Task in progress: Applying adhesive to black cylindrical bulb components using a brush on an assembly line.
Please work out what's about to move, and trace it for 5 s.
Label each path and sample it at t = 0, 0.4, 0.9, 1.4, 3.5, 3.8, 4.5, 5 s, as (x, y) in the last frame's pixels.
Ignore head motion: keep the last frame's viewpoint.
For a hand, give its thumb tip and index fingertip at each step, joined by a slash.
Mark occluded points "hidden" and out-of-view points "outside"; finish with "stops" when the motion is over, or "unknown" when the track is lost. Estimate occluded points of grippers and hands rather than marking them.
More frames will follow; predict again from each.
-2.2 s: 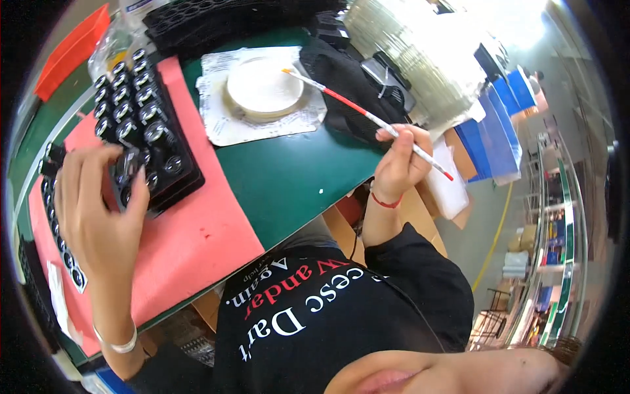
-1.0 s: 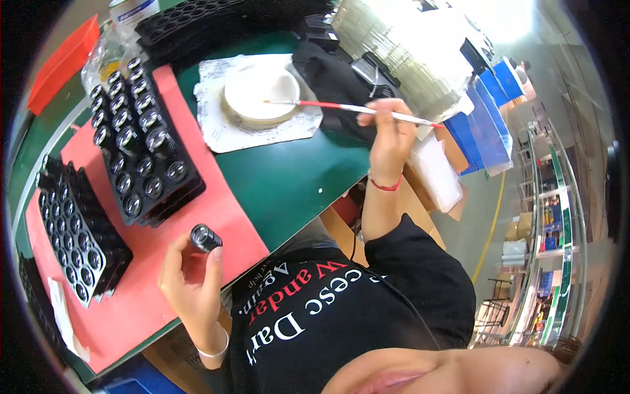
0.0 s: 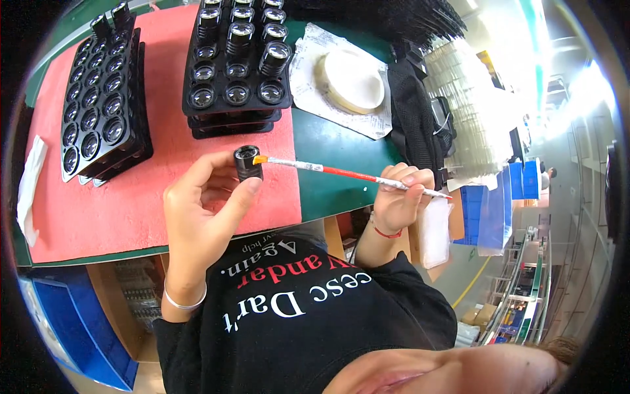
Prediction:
red and white paintbrush: (354, 175) (358, 177) (386, 174) (374, 178) (418, 134) (414, 136) (353, 176) (349, 181)
black cylindrical bulb component: (248, 164) (249, 169) hidden (78, 44) (85, 41) stops
black cylindrical bulb component: (275, 58) (275, 58) (275, 58) (275, 58) (272, 178) (256, 170) (261, 161) (254, 161)
left hand: (253, 180)/(244, 159) (251, 187)/(247, 159) (54, 93)/(47, 72) (77, 51)/(75, 42) (267, 197)/(250, 161) (258, 192)/(242, 158) (266, 183)/(251, 146) (255, 181)/(248, 149)
right hand: (424, 189)/(407, 182) (426, 192)/(409, 185) (437, 185)/(422, 185) (431, 189)/(414, 187) (435, 147)/(429, 141) (439, 150)/(429, 147) (427, 191)/(408, 184) (419, 203)/(403, 193)

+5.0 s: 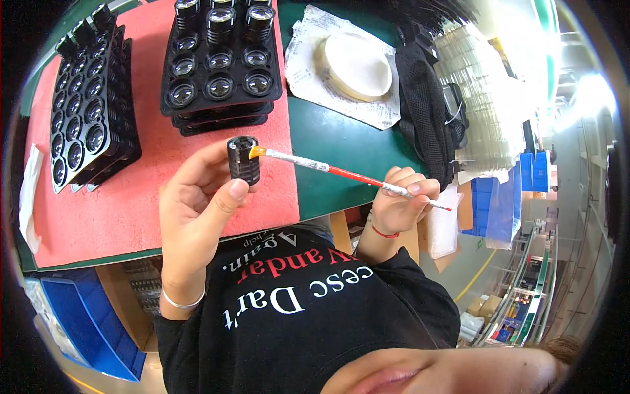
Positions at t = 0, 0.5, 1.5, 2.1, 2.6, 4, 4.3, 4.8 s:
red and white paintbrush: (352, 176) (367, 170) (363, 174) (364, 178) (423, 140) (370, 173) stops
black cylindrical bulb component: (243, 161) (227, 192) (99, 26) hidden hidden (98, 27) stops
black cylindrical bulb component: (187, 14) (187, 14) (187, 14) (187, 8) (188, 4) (258, 168) stops
left hand: (246, 182)/(239, 146) (236, 221)/(217, 171) (100, 36)/(89, 32) (177, 22)/(163, 2) (173, 24)/(163, 6) (265, 192)/(250, 167) (267, 190)/(251, 168) (257, 187)/(254, 155)
right hand: (428, 202)/(411, 190) (433, 203)/(416, 194) (422, 208)/(408, 193) (422, 205)/(410, 192) (456, 171)/(447, 162) (456, 185)/(435, 179) (447, 185)/(426, 178) (441, 188)/(422, 180)

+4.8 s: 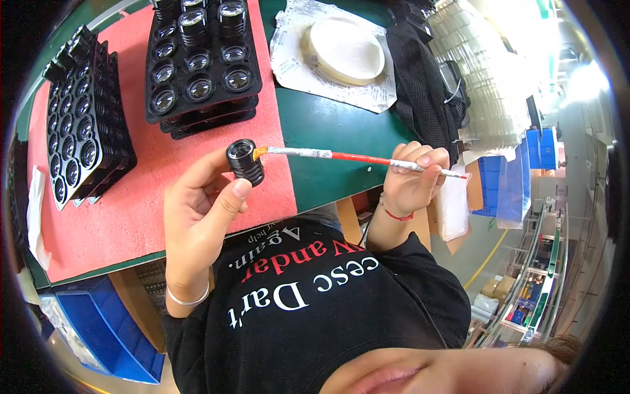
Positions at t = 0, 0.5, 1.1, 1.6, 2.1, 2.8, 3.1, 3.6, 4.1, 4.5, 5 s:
red and white paintbrush: (362, 159) (374, 152) (370, 157) (371, 158) (407, 144) (433, 108) (405, 118) (359, 160) (362, 155) (376, 158) (377, 150)
black cylindrical bulb component: (245, 164) (181, 212) (64, 66) hidden hidden hidden hidden hidden hidden hidden hidden
black cylindrical bulb component: (193, 28) (193, 28) (193, 28) (193, 28) (179, 30) (240, 176) (242, 165) (245, 164) (246, 168) (218, 206) (46, 88)
left hand: (247, 183)/(243, 152) (178, 215)/(151, 178) (67, 75)/(55, 79) (101, 58)/(81, 47) (179, 44)/(173, 15) (248, 193)/(242, 162) (248, 185)/(235, 159) (252, 184)/(240, 159) (248, 188)/(245, 159) (224, 226)/(202, 185) (48, 93)/(41, 92)
right hand: (442, 171)/(422, 163) (444, 176)/(425, 167) (427, 188)/(413, 173) (426, 184)/(409, 174) (442, 168)/(430, 158) (456, 116)/(444, 113) (477, 147)/(458, 141) (452, 168)/(428, 161) (442, 161)/(421, 156) (450, 170)/(430, 165) (444, 176)/(425, 168)

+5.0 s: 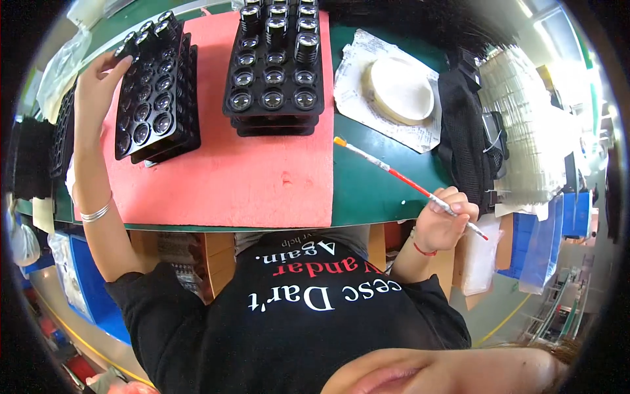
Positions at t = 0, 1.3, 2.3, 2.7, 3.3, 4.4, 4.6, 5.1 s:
red and white paintbrush: (413, 185) (465, 170) (418, 180) (394, 194) (403, 192) (410, 192) (411, 193) (422, 192)
black cylindrical bulb component: (250, 19) (227, 45) (295, 179) (296, 179) (296, 182) (157, 45) (160, 43) hidden
left hand: (126, 58)/(118, 55) (219, 60)/(228, 32) (296, 196)/(288, 177) (298, 195)/(288, 178) (295, 198)/(294, 174) (161, 56)/(144, 60) (160, 52)/(141, 50) (268, 37)/(250, 19)
right hand: (468, 219)/(453, 210) (484, 190)/(476, 181) (493, 208)/(475, 201) (470, 213)/(451, 205) (469, 215)/(452, 206) (467, 218)/(450, 208) (465, 218)/(450, 207) (467, 216)/(456, 207)

